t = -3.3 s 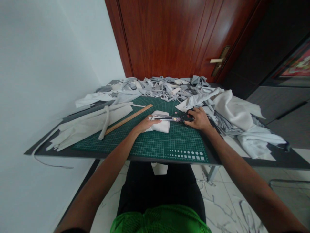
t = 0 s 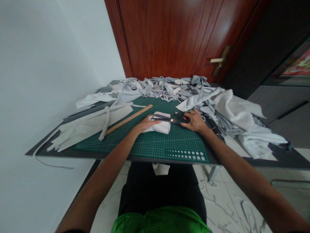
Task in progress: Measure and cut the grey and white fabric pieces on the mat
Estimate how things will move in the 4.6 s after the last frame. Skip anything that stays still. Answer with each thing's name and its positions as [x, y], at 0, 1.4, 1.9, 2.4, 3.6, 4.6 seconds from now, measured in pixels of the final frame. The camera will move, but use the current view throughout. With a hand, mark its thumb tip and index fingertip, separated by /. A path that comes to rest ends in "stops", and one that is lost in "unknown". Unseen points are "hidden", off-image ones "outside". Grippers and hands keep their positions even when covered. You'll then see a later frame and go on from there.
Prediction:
black scissors: [173, 120] [187, 104] [216, 100] [199, 99] [179, 112] [178, 116]
white rectangular fabric piece: [161, 124] [161, 122] [141, 108] [165, 113] [155, 106] [156, 106]
left hand: [163, 123]/[163, 118] [162, 120]/[158, 119] [125, 101]/[135, 98] [164, 127]/[168, 124] [153, 118]/[155, 114] [149, 113]/[151, 113]
right hand: [180, 123]/[184, 121] [187, 111]/[194, 116] [217, 97]/[204, 108] [193, 106]/[194, 114] [185, 117]/[191, 118] [184, 121]/[190, 123]

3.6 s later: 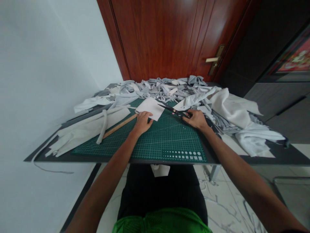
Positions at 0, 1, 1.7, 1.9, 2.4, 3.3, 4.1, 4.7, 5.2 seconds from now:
black scissors: [176, 113] [175, 117] [177, 119] [177, 118] [177, 118] [185, 100] [198, 95] [195, 98] [194, 99]
white rectangular fabric piece: [152, 108] [153, 108] [154, 109] [154, 109] [154, 109] [154, 102] [168, 111] [165, 110] [134, 102]
left hand: [151, 120]/[153, 116] [146, 116]/[149, 115] [145, 116]/[149, 116] [145, 116]/[149, 116] [145, 116]/[149, 117] [144, 116]/[147, 114] [152, 117]/[149, 114] [149, 107]/[148, 107] [130, 98]/[123, 97]
right hand: [182, 117]/[188, 118] [182, 122]/[188, 123] [184, 123]/[191, 124] [184, 122]/[191, 124] [184, 122]/[191, 123] [190, 108]/[196, 115] [196, 101]/[194, 110] [192, 103]/[190, 112] [192, 104]/[190, 112]

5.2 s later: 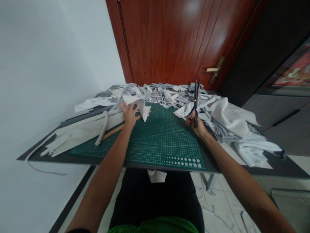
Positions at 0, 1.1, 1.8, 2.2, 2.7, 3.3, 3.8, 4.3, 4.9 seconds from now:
black scissors: [196, 106] [201, 105] [202, 104] [193, 109] [186, 111] [182, 111] [181, 111] [180, 111] [177, 114]
white rectangular fabric piece: [136, 105] [128, 105] [170, 123] stops
left hand: [133, 101]/[125, 100] [119, 104]/[113, 97] [165, 126]/[170, 126] [163, 126]/[166, 128] [156, 119]/[161, 123] [156, 117]/[156, 125] [159, 118]/[155, 128] [157, 118]/[155, 126] [160, 121]/[161, 116]
right hand: [194, 110]/[191, 118] [194, 109]/[191, 116] [195, 109]/[193, 117] [188, 113]/[187, 121] [183, 116]/[185, 124] [180, 118]/[183, 125] [181, 118]/[183, 125] [180, 119]/[183, 125] [179, 121]/[181, 126]

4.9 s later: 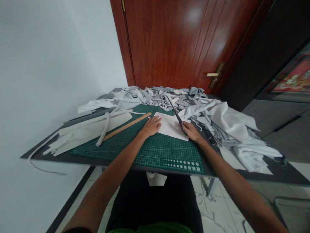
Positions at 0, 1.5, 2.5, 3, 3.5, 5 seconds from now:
black scissors: [178, 117] [178, 116] [186, 112] [185, 112] [185, 112] [199, 115]
left hand: [160, 124]/[161, 119] [155, 121]/[151, 116] [154, 121]/[152, 116] [171, 134]/[177, 130] [161, 124]/[161, 118] [155, 122]/[155, 117]
right hand: [179, 124]/[181, 129] [180, 123]/[181, 128] [185, 119]/[183, 126] [183, 119]/[183, 127] [183, 120]/[183, 126] [195, 114]/[194, 122]

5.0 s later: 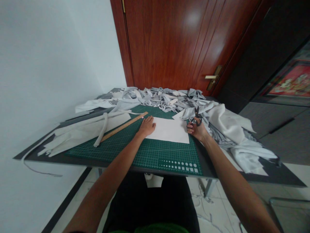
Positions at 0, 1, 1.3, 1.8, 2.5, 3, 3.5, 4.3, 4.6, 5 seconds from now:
black scissors: [197, 116] [197, 118] [195, 113] [177, 114] [199, 111] [201, 112] [193, 116] [203, 105] [199, 110] [196, 116]
light grey fabric piece: [190, 113] [191, 113] [190, 107] [165, 106] [184, 113] [185, 113] [183, 113] [209, 88] [201, 101] [204, 96]
right hand: [193, 115]/[192, 123] [195, 114]/[194, 122] [193, 114]/[190, 122] [178, 123]/[180, 131] [197, 113]/[195, 121] [202, 110]/[195, 120] [193, 117]/[193, 122] [192, 115]/[194, 120] [184, 121]/[187, 123] [192, 115]/[191, 121]

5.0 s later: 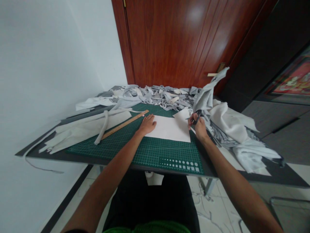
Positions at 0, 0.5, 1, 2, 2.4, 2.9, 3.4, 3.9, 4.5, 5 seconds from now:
black scissors: [198, 115] [200, 114] [197, 118] [188, 115] [191, 114] [205, 110] [196, 110] [194, 110] [201, 110] [181, 111]
light grey fabric piece: [206, 94] [210, 95] [204, 87] [195, 110] [195, 109] [192, 108] stops
left hand: [155, 122]/[155, 116] [155, 122]/[154, 116] [155, 122]/[154, 116] [155, 122]/[154, 116] [154, 122]/[155, 116] [155, 123]/[159, 117] [157, 123]/[160, 122] [158, 123]/[154, 121] [159, 122]/[157, 123] [155, 117]/[156, 117]
right hand: [194, 113]/[192, 119] [197, 112]/[198, 119] [194, 113]/[194, 119] [185, 117]/[186, 123] [188, 115]/[190, 121] [200, 111]/[197, 118] [187, 119]/[189, 120] [186, 121]/[186, 120] [190, 117]/[190, 121] [182, 126]/[185, 124]

